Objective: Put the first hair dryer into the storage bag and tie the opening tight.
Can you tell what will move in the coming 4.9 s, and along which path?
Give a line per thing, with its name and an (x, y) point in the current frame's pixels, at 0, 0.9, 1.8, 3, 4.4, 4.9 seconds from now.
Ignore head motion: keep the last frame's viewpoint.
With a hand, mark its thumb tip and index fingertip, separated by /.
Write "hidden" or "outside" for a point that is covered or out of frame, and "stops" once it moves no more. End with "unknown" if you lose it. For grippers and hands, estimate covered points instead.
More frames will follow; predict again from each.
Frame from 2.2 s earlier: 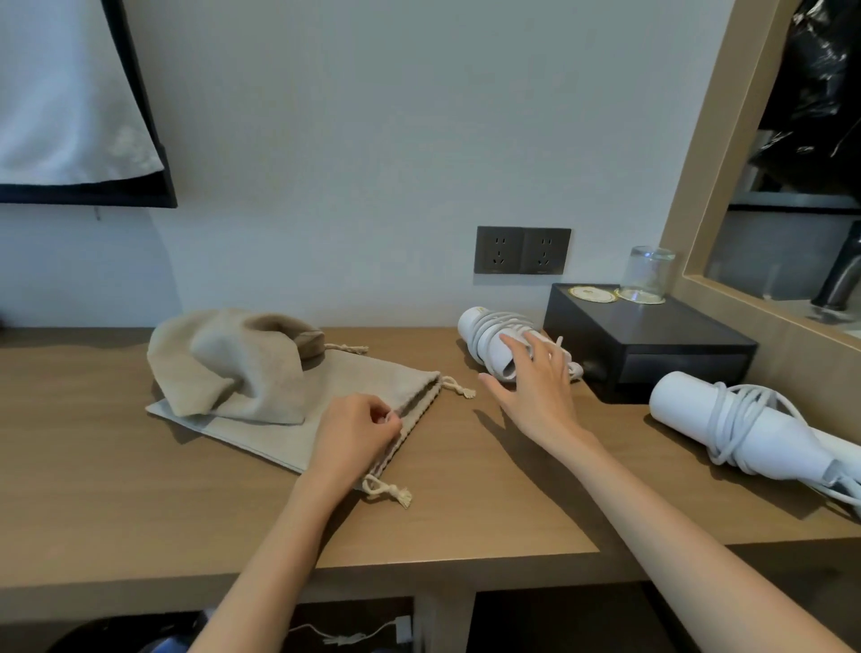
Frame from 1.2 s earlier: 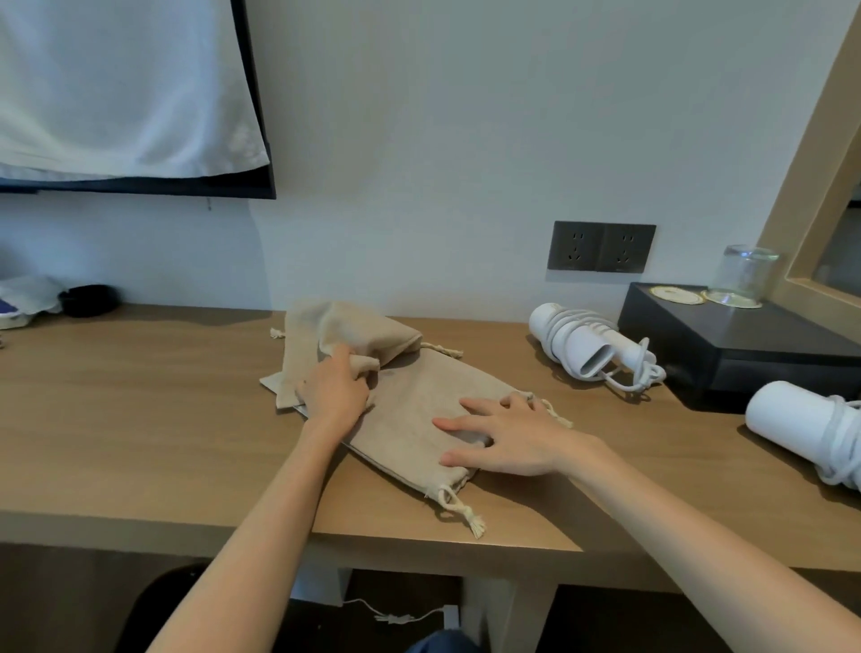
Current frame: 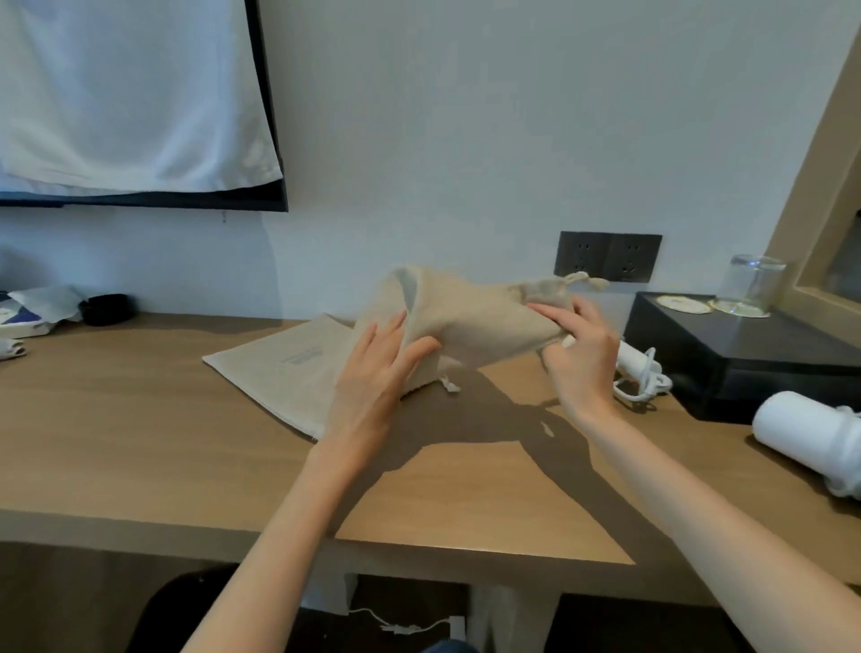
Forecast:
beige drawstring bag: (455, 318) (499, 405) (486, 442) (432, 398) (422, 397) (421, 391)
white hair dryer with wrapped cord: (626, 364) (626, 364) (626, 364) (576, 342) (602, 394) (555, 401)
left hand: (404, 357)/(428, 341) (350, 416)/(374, 388) (470, 437)/(455, 411) (547, 408)/(515, 406) (500, 377)/(500, 387) (510, 342)/(506, 355)
right hand: (547, 338)/(532, 304) (611, 399)/(602, 381) (545, 445)/(530, 425) (556, 355)/(586, 317) (613, 454)/(602, 369) (551, 466)/(524, 377)

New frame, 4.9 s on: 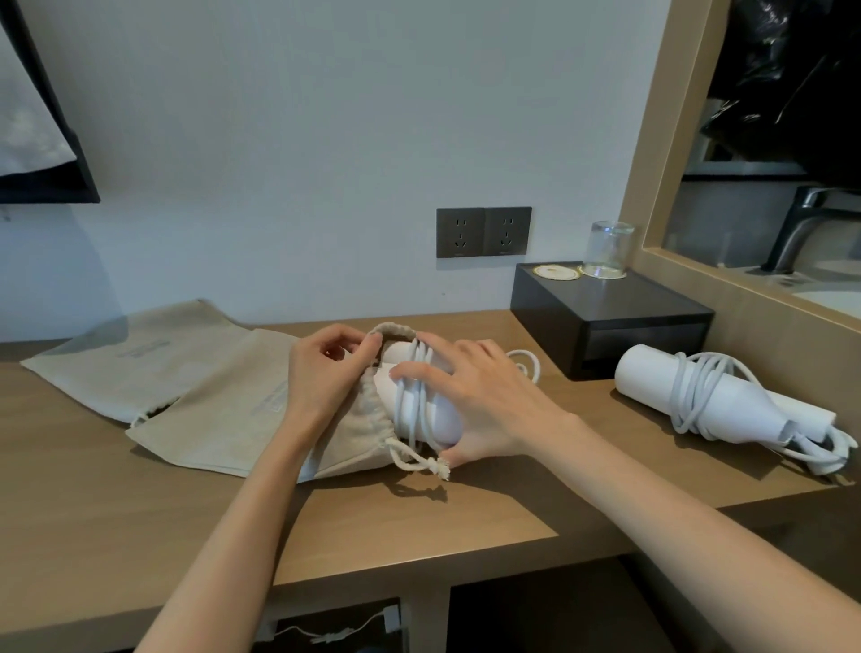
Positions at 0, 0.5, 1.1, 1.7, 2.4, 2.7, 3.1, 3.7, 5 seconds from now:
beige drawstring bag: (269, 407) (270, 404) (273, 405) (278, 384) (283, 372) (274, 379) (247, 404) (238, 401) (387, 384)
white hair dryer with wrapped cord: (420, 394) (423, 395) (426, 396) (397, 392) (355, 404) (345, 412) (354, 402) (335, 428) (399, 439)
left hand: (380, 334)/(377, 347) (399, 344)/(399, 357) (398, 346)/(399, 358) (396, 333)/(399, 336) (317, 433)/(309, 379) (297, 460)/(295, 394) (318, 491)/(297, 397) (354, 468)/(326, 385) (360, 458)/(350, 372)
right hand: (435, 457)/(397, 369) (440, 389)/(440, 344) (471, 373)/(463, 358) (414, 407)/(431, 345) (373, 432)/(409, 361) (370, 416)/(415, 372) (349, 411)/(397, 378) (384, 396)/(377, 378) (403, 459)/(395, 400)

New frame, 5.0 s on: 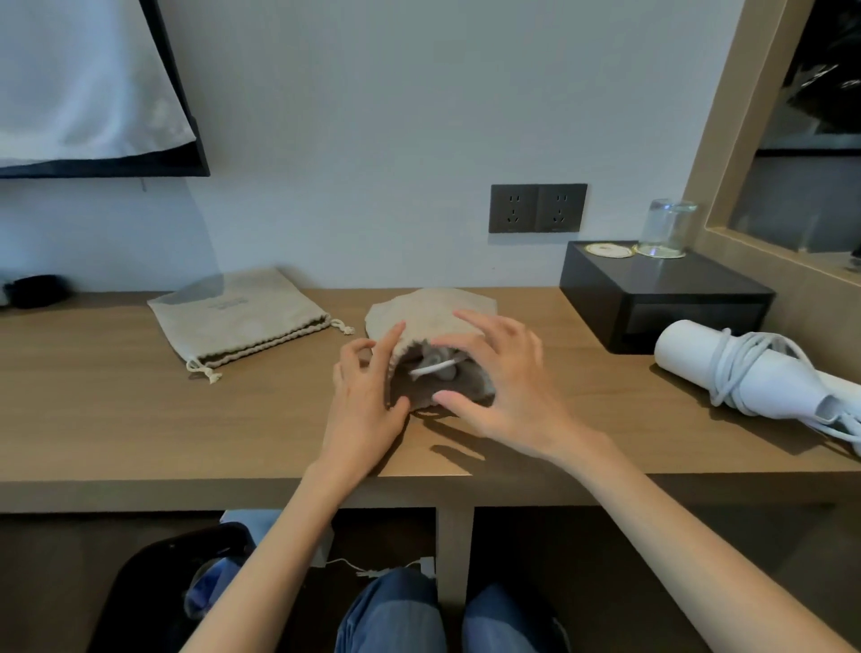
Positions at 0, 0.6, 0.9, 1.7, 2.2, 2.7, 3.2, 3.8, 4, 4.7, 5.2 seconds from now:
beige drawstring bag: (430, 330) (418, 331) (417, 331) (411, 337) (421, 335) (426, 340) (432, 341) (434, 341) (434, 341) (440, 291) (460, 270)
white hair dryer with wrapped cord: (436, 366) (424, 372) (420, 373) hidden hidden hidden hidden hidden hidden hidden hidden
left hand: (405, 394)/(401, 319) (390, 402)/(409, 351) (384, 396)/(397, 343) (387, 402)/(412, 367) (393, 405)/(422, 387) (396, 419)/(386, 370) (380, 419)/(353, 422) (310, 394)/(291, 400) (313, 439)/(302, 421) (373, 249)/(381, 270) (360, 135)/(374, 160)
right hand: (439, 388)/(436, 340) (437, 367)/(434, 359) (412, 408)/(410, 369) (460, 352)/(440, 341) (472, 384)/(441, 373) (499, 386)/(497, 360) (531, 388)/(525, 366) (591, 385)/(586, 369) (574, 384)/(565, 370) (526, 216)/(521, 239) (540, 128)/(539, 156)

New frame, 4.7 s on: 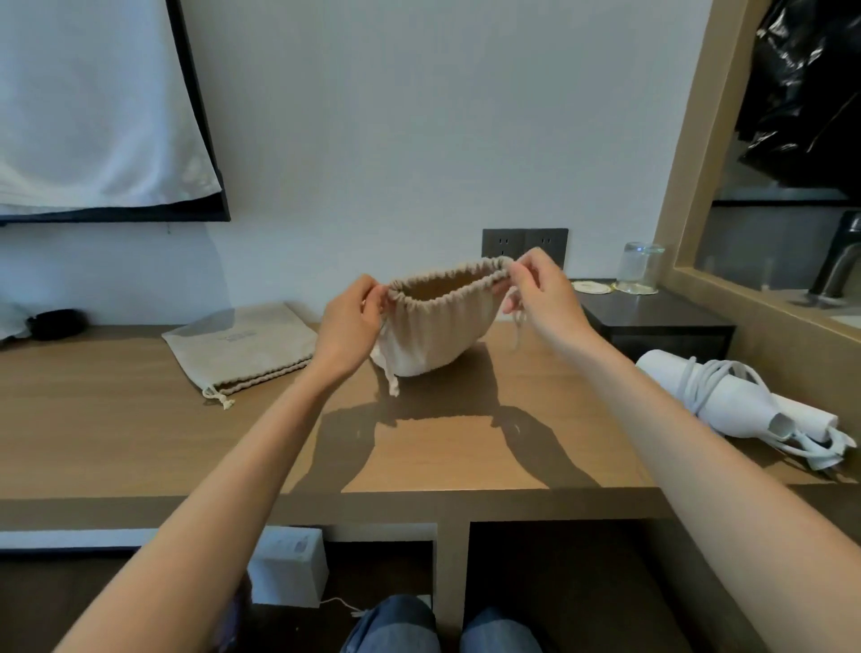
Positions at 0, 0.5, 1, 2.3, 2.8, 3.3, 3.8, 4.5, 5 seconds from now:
beige drawstring bag: (437, 323) (454, 305) (462, 318) (494, 411) (463, 388) (470, 370) (468, 365) (456, 329) (452, 319)
left hand: (379, 287)/(386, 305) (369, 193)/(381, 213) (342, 217)/(351, 234) (465, 324)/(464, 355) (490, 381)/(493, 383) (481, 377)/(494, 373) (500, 414)/(534, 400) (452, 371)/(462, 359) (473, 332)/(481, 335)
right hand: (510, 259)/(506, 279) (519, 188)/(519, 211) (593, 210)/(588, 225) (544, 297)/(560, 324) (529, 375)/(540, 382) (577, 362)/(579, 352) (562, 383)/(561, 387) (516, 347)/(513, 346) (488, 328)/(482, 317)

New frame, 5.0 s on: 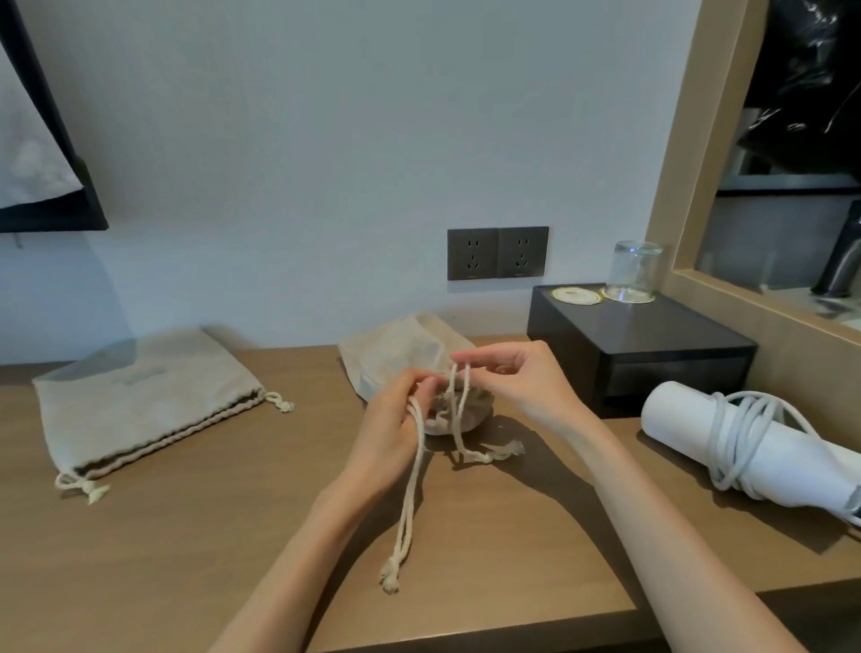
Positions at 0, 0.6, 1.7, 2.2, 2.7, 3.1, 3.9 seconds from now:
left hand: (440, 379)/(451, 381) (417, 363)/(427, 380) (415, 401)/(459, 368) (481, 375)/(481, 372) (408, 376)/(405, 354) (444, 426)/(465, 391) (454, 388)/(445, 357)
right hand: (461, 371)/(451, 357) (447, 379)/(439, 373) (506, 322)/(480, 314) (477, 345)/(474, 376) (474, 359)/(459, 347) (470, 368)/(457, 359) (463, 374)/(448, 379)

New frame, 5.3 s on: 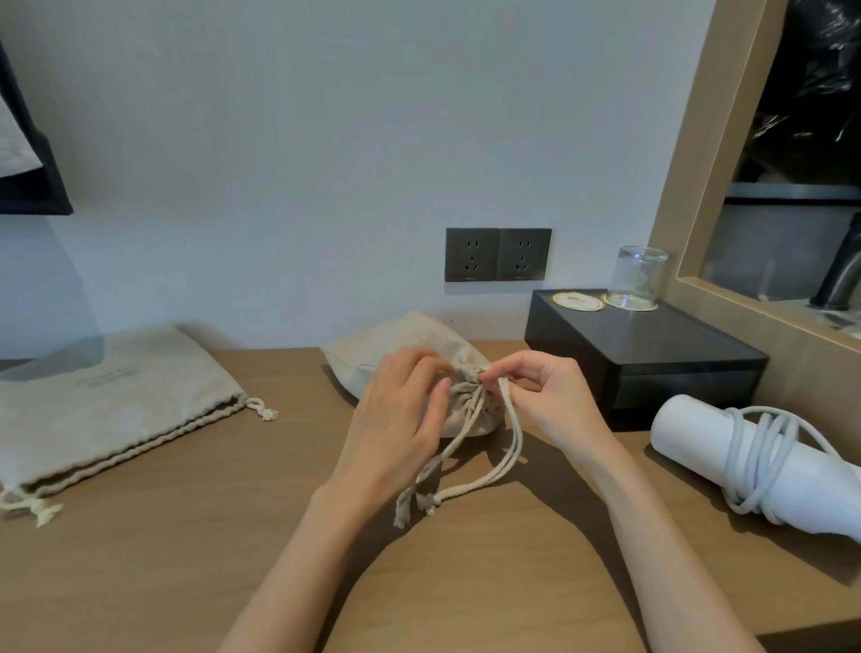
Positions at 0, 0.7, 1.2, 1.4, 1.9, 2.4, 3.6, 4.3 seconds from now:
beige drawstring bag: (410, 362) (402, 379) (399, 376) (398, 375) (409, 378) stops
left hand: (449, 381)/(457, 376) (455, 394)/(477, 376) (442, 382)/(451, 377) (445, 383)/(457, 376) (430, 374)/(441, 385) (453, 370)/(452, 402) (430, 356)/(440, 377) (453, 412)/(463, 384)
right hand: (491, 382)/(481, 377) (470, 381)/(471, 376) (458, 386)/(455, 361) (458, 382)/(455, 363) (489, 359)/(472, 366) (491, 357)/(494, 379) (469, 372)/(461, 368) (474, 392)/(464, 390)

